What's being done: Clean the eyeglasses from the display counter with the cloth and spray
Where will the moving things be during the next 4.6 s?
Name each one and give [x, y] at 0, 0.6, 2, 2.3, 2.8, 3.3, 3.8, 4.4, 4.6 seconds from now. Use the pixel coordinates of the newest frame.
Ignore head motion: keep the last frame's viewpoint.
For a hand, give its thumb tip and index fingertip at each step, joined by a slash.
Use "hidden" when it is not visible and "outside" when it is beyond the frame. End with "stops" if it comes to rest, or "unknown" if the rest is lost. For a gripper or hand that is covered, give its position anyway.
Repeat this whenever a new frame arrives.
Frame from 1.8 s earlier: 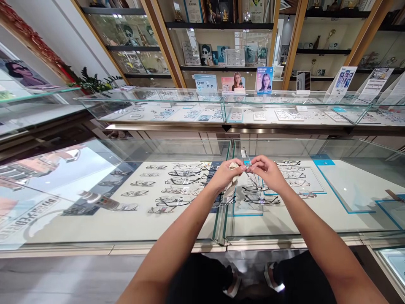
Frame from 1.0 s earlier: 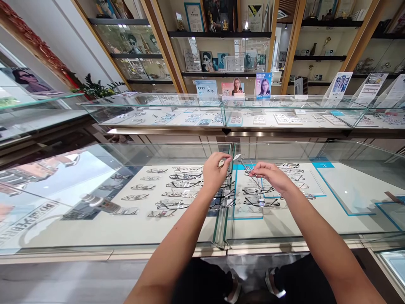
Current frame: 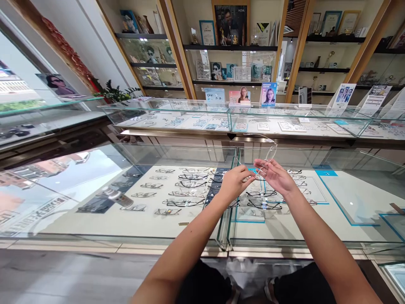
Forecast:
thin metal-framed eyeglasses: [266, 162] [273, 155] [270, 156] [260, 163] [247, 172] [255, 167] [261, 164] stops
beige cleaning cloth: [235, 191] [207, 201] [211, 193] stops
small white spray bottle: [117, 197] [117, 197] [215, 154] [236, 169] [235, 173] [241, 177] [213, 154] [213, 162] [214, 161]
left hand: [255, 176]/[255, 175] [210, 183]/[208, 179] [222, 157]/[221, 157] [232, 158]/[239, 172] [237, 166]/[235, 181] [250, 177]/[240, 186] [219, 156]/[219, 155] [214, 165]/[213, 161] [214, 165]/[213, 159]
right hand: [268, 162]/[268, 163] [275, 158]/[276, 157] [270, 159]/[272, 161] [261, 166]/[262, 168] [249, 177]/[251, 180] [256, 170]/[258, 173] [262, 165]/[264, 169] stops

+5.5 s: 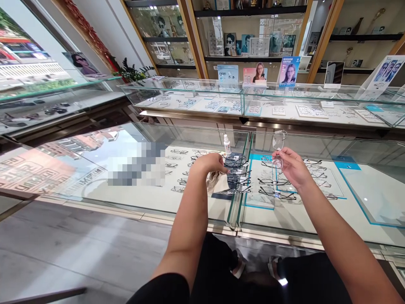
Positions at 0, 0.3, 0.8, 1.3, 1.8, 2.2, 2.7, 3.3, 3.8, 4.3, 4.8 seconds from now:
thin metal-framed eyeglasses: [278, 149] [279, 150] [280, 149] [281, 148] [289, 146] [288, 148] [273, 154] stops
beige cleaning cloth: [215, 180] [223, 167] [256, 146] [277, 159] [283, 162] [284, 165] hidden [277, 171] [274, 177] [274, 171] [275, 168]
left hand: [228, 173]/[220, 168] [224, 154]/[219, 156] [239, 140]/[238, 142] [262, 158]/[254, 154] [260, 157]/[257, 153] [264, 169]/[272, 159] [253, 155]/[249, 158] [264, 160]/[257, 165] [272, 167]/[263, 165] [270, 166]/[271, 161] [276, 178]/[276, 164]
right hand: [278, 152]/[281, 155] [280, 152]/[282, 154] [281, 152]/[282, 155] [283, 152]/[283, 155] [290, 150]/[288, 152] [289, 149]/[287, 152] [277, 157]/[275, 159] [273, 153]/[274, 156] [271, 155]/[272, 158] stops

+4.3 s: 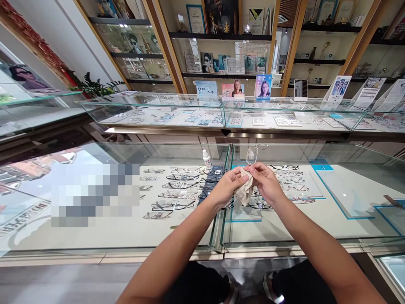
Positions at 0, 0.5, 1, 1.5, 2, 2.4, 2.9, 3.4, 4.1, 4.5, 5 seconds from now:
beige cleaning cloth: [244, 187] [249, 183] [250, 182] [246, 184] [249, 184] [247, 189] [255, 187] [245, 190] [251, 192] [247, 191] [251, 192]
left hand: [251, 177]/[252, 171] [258, 188]/[258, 174] [255, 184]/[256, 169] [254, 180]/[253, 167] [251, 177]/[256, 174] [248, 173]/[252, 171] [251, 178]/[257, 173] [247, 173]/[251, 173] [254, 181]/[255, 178] [246, 173]/[254, 177] [255, 181]/[252, 180]

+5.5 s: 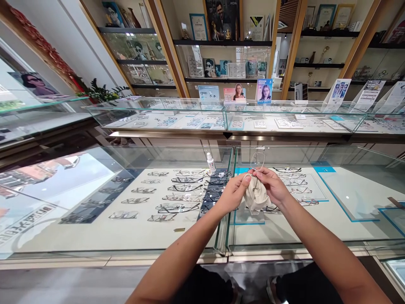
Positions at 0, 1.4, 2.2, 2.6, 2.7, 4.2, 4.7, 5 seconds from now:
thin metal-framed eyeglasses: [258, 166] [250, 174] [249, 177] [248, 183] stops
beige cleaning cloth: [255, 193] [243, 183] [242, 184] [242, 191] [242, 191] [241, 189] [246, 190] [241, 193]
left hand: [252, 177]/[257, 184] [239, 164]/[245, 173] [251, 177]/[247, 173] [247, 172]/[241, 179] [246, 170]/[241, 178] [250, 175]/[244, 175] [245, 172]/[245, 174] [247, 175]/[239, 178]
right hand: [256, 173]/[256, 173] [252, 178]/[252, 183] [249, 182]/[253, 185] [240, 191]/[246, 193] [239, 189]/[246, 191] [248, 182]/[249, 186] [249, 180]/[252, 185] [245, 186]/[248, 188]

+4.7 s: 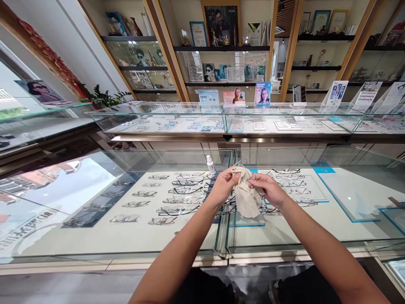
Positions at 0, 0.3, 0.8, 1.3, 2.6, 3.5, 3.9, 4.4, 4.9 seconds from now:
thin metal-framed eyeglasses: [251, 182] [250, 185] [250, 183] [248, 180] [251, 166] [250, 155] [243, 146] [237, 132] [239, 133]
beige cleaning cloth: [246, 192] [240, 195] [247, 191] [244, 194] [252, 191] [271, 150] [300, 153] [269, 158] [272, 156]
left hand: [243, 174]/[244, 176] [246, 177]/[238, 180] [246, 177]/[245, 170] [238, 168]/[243, 173] [254, 184]/[248, 183] [249, 162]/[235, 142] [235, 147]/[208, 128] [237, 139]/[207, 125] [238, 140]/[207, 126]
right hand: [248, 181]/[251, 186] [244, 188]/[247, 190] [248, 182]/[251, 186] [246, 183]/[250, 187] [256, 172]/[255, 179] [287, 130]/[288, 139] [289, 134]/[287, 130] [266, 144]/[267, 133] [278, 131]/[273, 135]

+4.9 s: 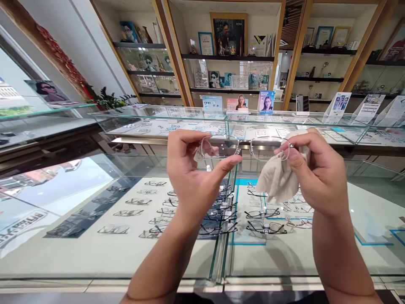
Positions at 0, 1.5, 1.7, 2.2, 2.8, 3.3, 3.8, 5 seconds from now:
thin metal-framed eyeglasses: [246, 148] [248, 141] [250, 140] [251, 138] [253, 136] [253, 136] [254, 135] [249, 135]
beige cleaning cloth: [281, 175] [292, 171] [293, 170] [292, 170] [293, 169] [293, 170] [292, 170] [282, 164]
left hand: [244, 157]/[211, 139] [240, 153]/[218, 133] [241, 154]/[221, 129] [239, 152]/[222, 123] [237, 150]/[215, 131] [233, 145]/[216, 129] [233, 145]/[218, 128] [234, 146]/[213, 130]
right hand: [288, 147]/[281, 151] [277, 151]/[285, 137] [278, 149]/[284, 134] [280, 146]/[285, 131] [282, 146]/[287, 131] [279, 148]/[286, 134] [279, 149]/[287, 135] [277, 146]/[281, 132]

